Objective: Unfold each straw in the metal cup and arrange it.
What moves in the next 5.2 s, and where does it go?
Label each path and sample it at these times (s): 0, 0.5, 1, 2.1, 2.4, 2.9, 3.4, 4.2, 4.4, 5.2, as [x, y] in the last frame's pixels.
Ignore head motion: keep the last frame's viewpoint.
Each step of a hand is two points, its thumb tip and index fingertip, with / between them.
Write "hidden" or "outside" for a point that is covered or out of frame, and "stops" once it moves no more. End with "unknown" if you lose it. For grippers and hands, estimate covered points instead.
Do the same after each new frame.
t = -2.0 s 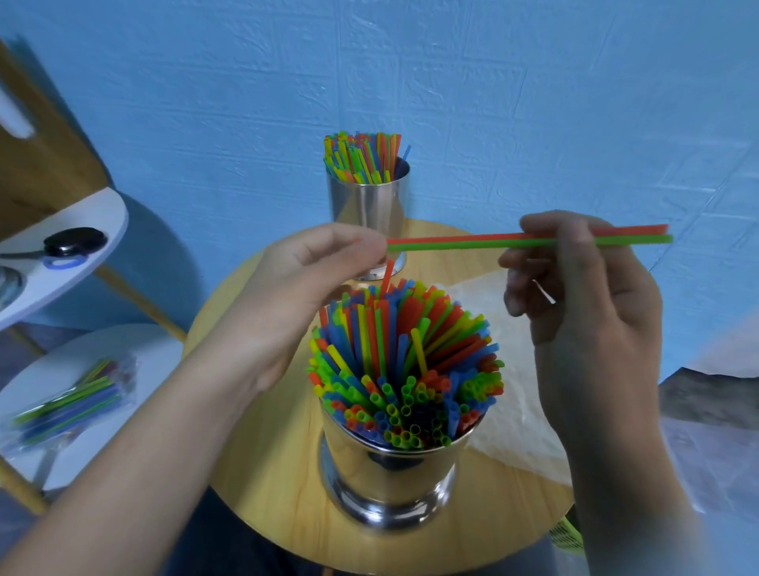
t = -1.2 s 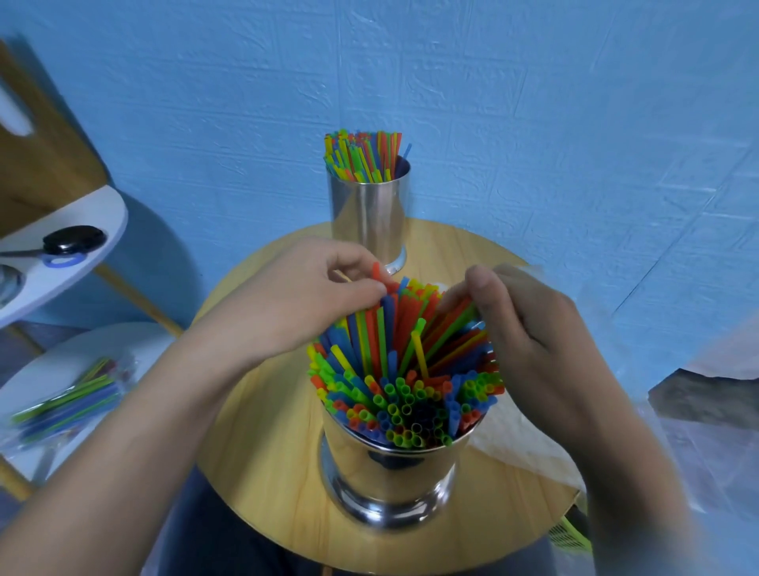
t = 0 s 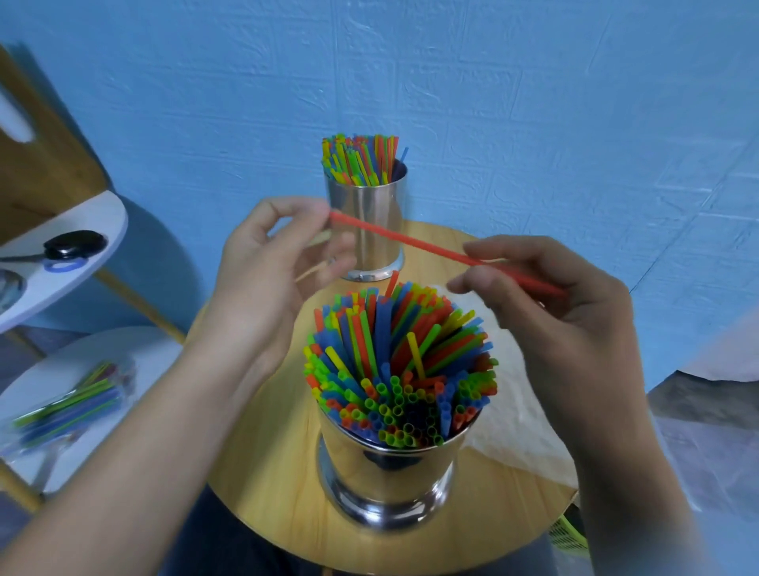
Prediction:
green straw: hidden hidden hidden hidden [396, 316] [409, 334] [367, 233] [457, 310] [452, 311] hidden

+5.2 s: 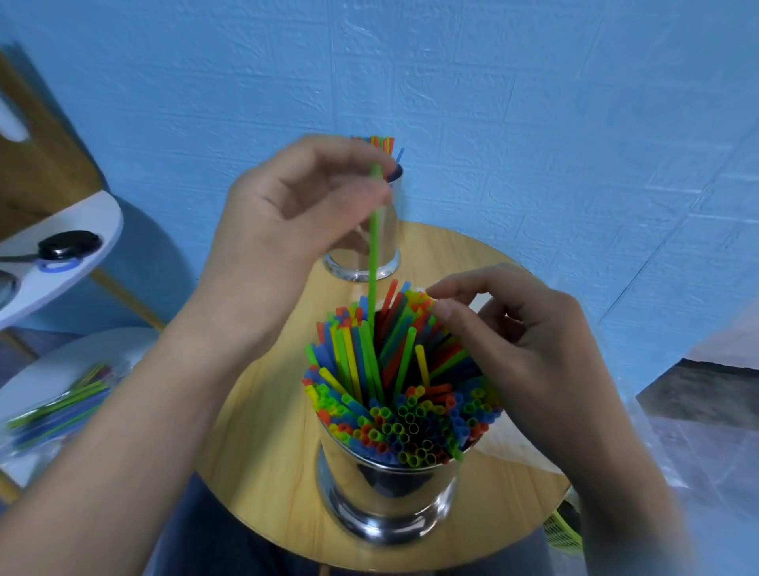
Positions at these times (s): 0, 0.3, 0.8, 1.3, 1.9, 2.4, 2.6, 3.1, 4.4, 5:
green straw: [374, 259] [395, 242] [539, 276] [443, 313] [433, 332] hidden hidden hidden hidden hidden
blue straw: hidden hidden hidden hidden [377, 322] [386, 316] [380, 300] [403, 320] [538, 252] [467, 304]
left hand: [379, 191]/[388, 176] [307, 158]/[300, 156] [386, 310]/[402, 284] [385, 307]/[397, 295] [400, 288]/[403, 270] [403, 280]/[393, 262] [389, 249]/[379, 211] [415, 291]/[407, 259] [377, 265]/[379, 256] [423, 337]/[434, 297]
right hand: [441, 306]/[431, 307] [434, 308]/[430, 281] [577, 233]/[544, 276] [438, 297]/[451, 281] [442, 301]/[449, 284] [442, 308]/[426, 320] [440, 310]/[426, 315] [415, 319]/[417, 326] [554, 244]/[540, 245] [458, 303]/[464, 280]

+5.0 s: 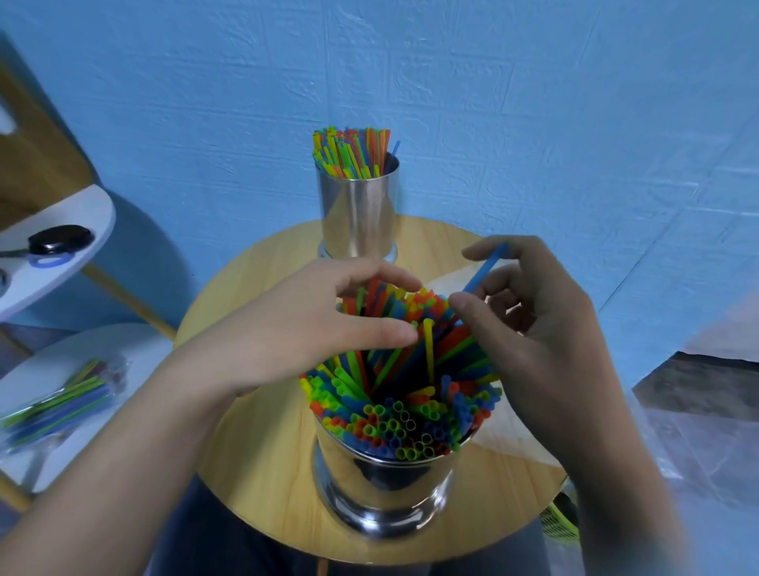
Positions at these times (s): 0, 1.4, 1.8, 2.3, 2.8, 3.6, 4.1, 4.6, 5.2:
yellow straw: hidden [397, 293] [335, 220] [490, 241] [458, 332] [432, 354] [428, 360] [428, 360] hidden
yellow straw: hidden hidden hidden hidden hidden hidden [375, 269] [361, 237] [561, 273]
left hand: [419, 330]/[430, 290] [424, 259]/[432, 235] [296, 144]/[287, 101] [350, 218]/[349, 221] [402, 305]/[415, 283] [413, 297]/[406, 281] [379, 207]/[397, 188] [254, 155]/[255, 149] [399, 252]/[421, 222]
right hand: [454, 296]/[461, 272] [458, 296]/[438, 311] [455, 305]/[436, 288] [566, 240]/[549, 247] [481, 276]/[478, 315] [459, 298]/[435, 304] [457, 304]/[432, 310] [459, 305]/[450, 262] [651, 233]/[604, 262]

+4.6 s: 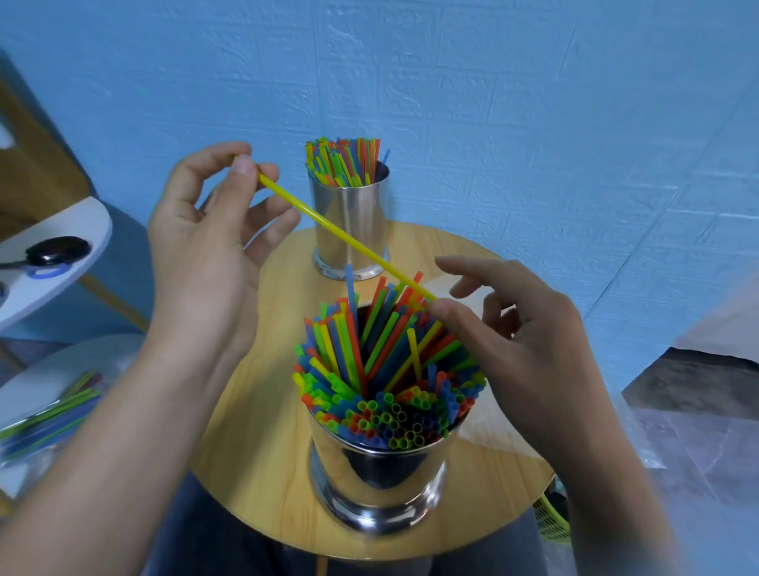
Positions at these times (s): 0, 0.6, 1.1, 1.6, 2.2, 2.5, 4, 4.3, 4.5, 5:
yellow straw: [350, 240] [534, 270] [454, 312] hidden hidden hidden hidden hidden hidden hidden
yellow straw: hidden hidden hidden hidden [340, 246] [342, 234] [408, 359] [408, 359] [408, 359] hidden
red straw: hidden hidden hidden hidden hidden hidden [368, 256] [344, 224] [393, 241] [507, 299]
left hand: [248, 165]/[249, 160] [386, 254]/[407, 226] [403, 290]/[392, 285] [404, 292]/[406, 290] [302, 160]/[305, 155] [236, 163]/[235, 167] [371, 199]/[392, 193] [260, 150]/[273, 145] [293, 181]/[301, 185] [418, 296]/[414, 281]
right hand: [442, 302]/[434, 262] [613, 231]/[572, 258] [452, 291]/[453, 288] [446, 287]/[431, 311] [442, 305]/[432, 305] [435, 307]/[429, 273] [426, 313]/[425, 319] [436, 310]/[435, 277] [471, 290]/[466, 271] [561, 250]/[539, 282]

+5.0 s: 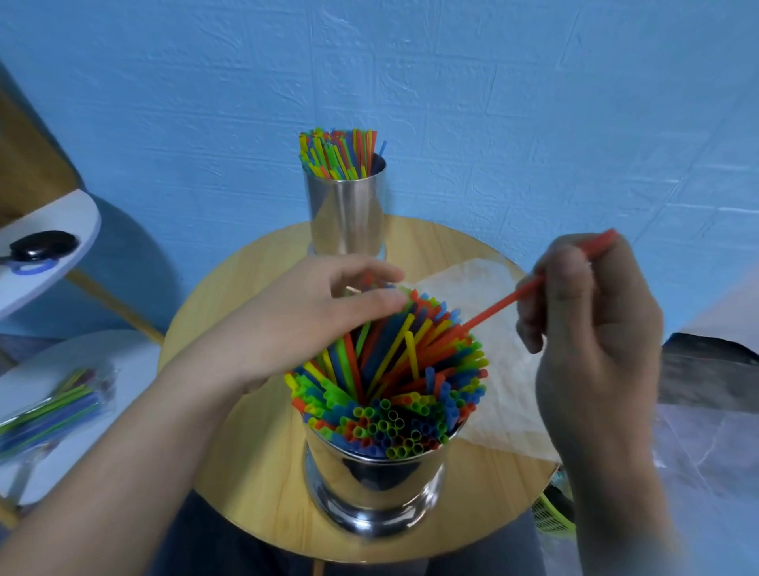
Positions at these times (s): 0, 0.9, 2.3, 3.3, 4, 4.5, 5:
red straw: [510, 299] [430, 328] hidden hidden hidden hidden hidden
red straw: hidden hidden hidden [383, 310] [413, 250] [483, 314] hidden
left hand: [416, 294]/[412, 279] [384, 298]/[390, 294] [401, 310]/[406, 295] [418, 266]/[419, 261] [300, 188]/[297, 185] [401, 298]/[411, 290] [392, 293]/[411, 289]
right hand: [567, 247]/[544, 282] [443, 296]/[445, 305] [442, 311]/[443, 324] [448, 305]/[444, 325] [466, 296]/[464, 268] [496, 274]/[483, 307] [462, 293]/[432, 300]

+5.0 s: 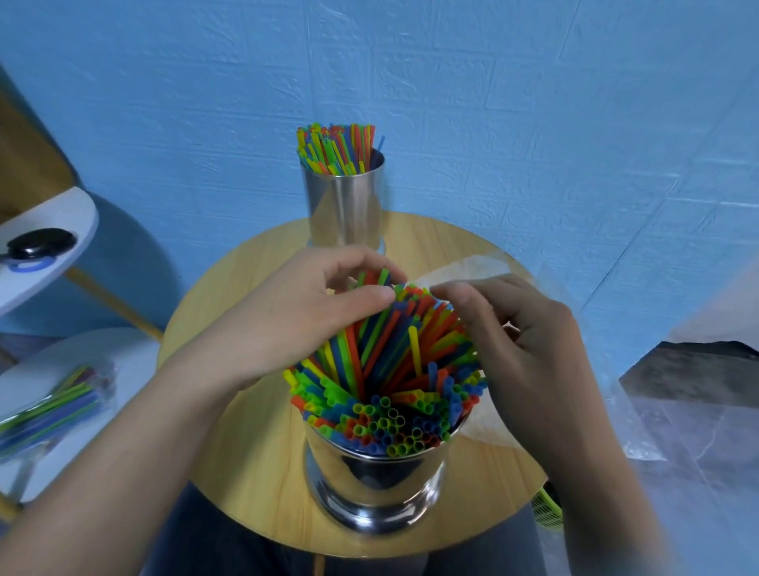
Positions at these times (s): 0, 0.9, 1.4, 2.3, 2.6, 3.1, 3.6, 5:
green and yellow straw bunch: hidden hidden hidden [364, 222] [386, 230] [541, 284] [436, 325] hidden
left hand: [391, 288]/[410, 284] [416, 303]/[417, 301] [423, 301]/[421, 293] [359, 178]/[369, 180] [308, 179]/[321, 188] [399, 270]/[405, 239] [391, 273]/[398, 283] [408, 313]/[421, 300]
right hand: [461, 287]/[431, 295] [437, 299]/[426, 307] [429, 299]/[422, 298] [449, 287]/[426, 286] [450, 282]/[447, 257] [640, 229]/[592, 259] [435, 298]/[454, 286] [430, 315]/[418, 304]

